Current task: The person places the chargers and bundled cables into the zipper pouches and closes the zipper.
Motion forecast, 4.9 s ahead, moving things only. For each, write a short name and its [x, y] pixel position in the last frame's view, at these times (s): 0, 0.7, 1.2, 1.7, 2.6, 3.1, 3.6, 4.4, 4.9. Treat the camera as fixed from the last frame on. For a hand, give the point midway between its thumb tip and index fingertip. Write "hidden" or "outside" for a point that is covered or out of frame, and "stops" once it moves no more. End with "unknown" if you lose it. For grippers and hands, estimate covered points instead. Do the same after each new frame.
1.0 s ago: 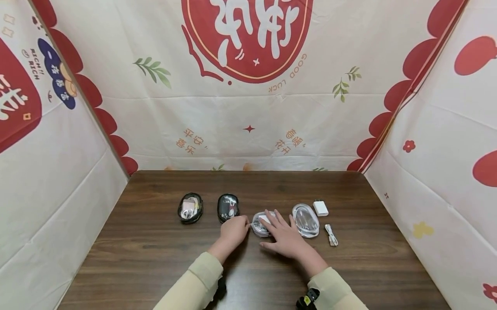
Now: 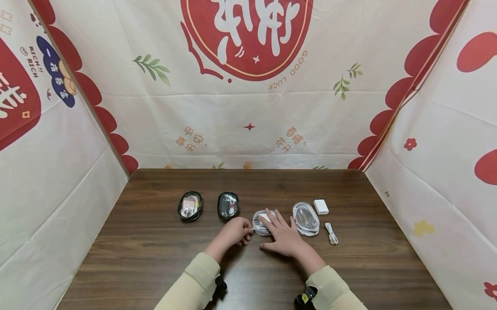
left hand: [260, 234] [265, 237] [263, 232] [259, 227] [260, 232] [261, 234] [262, 235] [262, 233] [271, 237]

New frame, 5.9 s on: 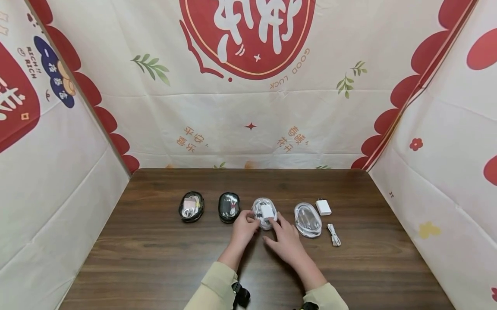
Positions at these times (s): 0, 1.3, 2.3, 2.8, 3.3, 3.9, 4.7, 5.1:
left hand: [265, 218] [272, 208] [317, 231] [311, 229] [307, 229] [298, 222] stops
right hand: [274, 227] [287, 229] [322, 223] [317, 230] [316, 232] [310, 237] [304, 243] [305, 243]

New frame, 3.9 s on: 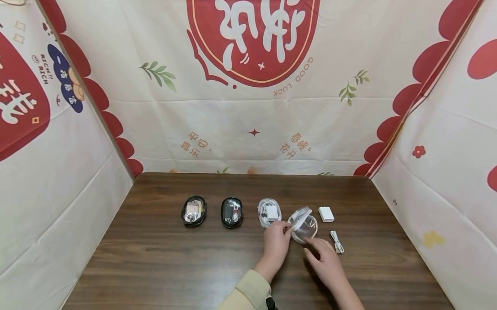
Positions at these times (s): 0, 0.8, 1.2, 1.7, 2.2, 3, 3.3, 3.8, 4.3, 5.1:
white-rimmed clear zipper pouch: [303, 226] [303, 228] [303, 230] [302, 232] [302, 232] [301, 234] [302, 237] stops
bundled white cable: [336, 242] [336, 242] [336, 242] [337, 242] [337, 242] [332, 240] [322, 238] [304, 241] [302, 237] [302, 236]
right hand: [312, 243] [307, 249] [308, 249] [338, 240] [348, 248] [349, 243] [340, 241] [321, 241] [319, 239] [327, 232]

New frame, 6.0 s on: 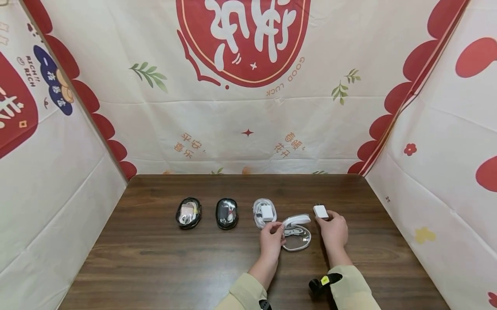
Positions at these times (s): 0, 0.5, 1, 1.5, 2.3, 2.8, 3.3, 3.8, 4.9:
white-rimmed clear zipper pouch: [296, 234] [296, 235] [294, 234] [291, 233] [298, 240] [299, 240] stops
white charger block: [321, 212] [321, 213] [317, 220] [319, 228] [305, 241] [301, 245] [301, 245] stops
left hand: [292, 226] [291, 227] [290, 226] [287, 225] [294, 229] [295, 230] [296, 229] [301, 231] [296, 233]
right hand: [330, 215] [331, 216] [331, 222] [334, 230] [319, 242] [315, 245] [320, 242] [332, 230] [309, 242]

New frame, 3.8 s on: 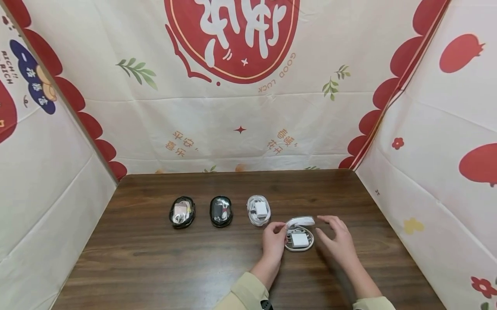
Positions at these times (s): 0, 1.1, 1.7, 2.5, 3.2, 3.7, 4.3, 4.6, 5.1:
white-rimmed clear zipper pouch: [299, 236] [297, 236] [297, 236] [295, 237] [296, 238] [297, 239] [292, 237] [287, 239] [283, 237]
white charger block: [300, 239] [298, 238] [298, 238] [297, 239] [297, 240] [297, 241] [292, 239] [286, 241] [282, 239]
left hand: [295, 227] [290, 228] [292, 230] [291, 230] [290, 234] [291, 242] [285, 236] [278, 232] [276, 227]
right hand: [326, 224] [303, 236] [302, 241] [302, 243] [300, 243] [300, 243] [301, 245] [298, 252] [288, 243]

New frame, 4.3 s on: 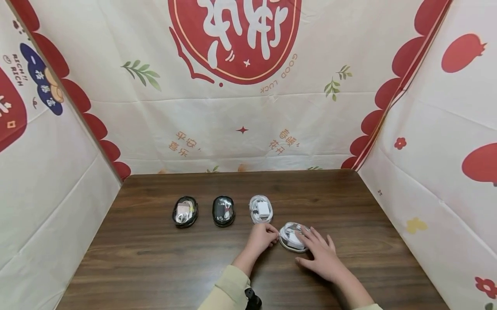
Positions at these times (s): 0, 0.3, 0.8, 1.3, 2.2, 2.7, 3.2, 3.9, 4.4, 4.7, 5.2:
white-rimmed clear zipper pouch: [294, 237] [289, 238] [285, 237] [284, 237] [284, 238] [285, 238] [282, 237] [277, 236] stops
white charger block: [294, 239] [288, 240] [284, 239] [283, 240] [284, 241] [284, 241] [282, 240] [276, 237] hidden hidden hidden
left hand: [287, 235] [280, 232] [278, 227] [277, 230] [278, 238] [282, 242] [278, 236] [273, 229] [272, 230] [272, 232] [272, 237]
right hand: [303, 245] [300, 252] [290, 242] unknown

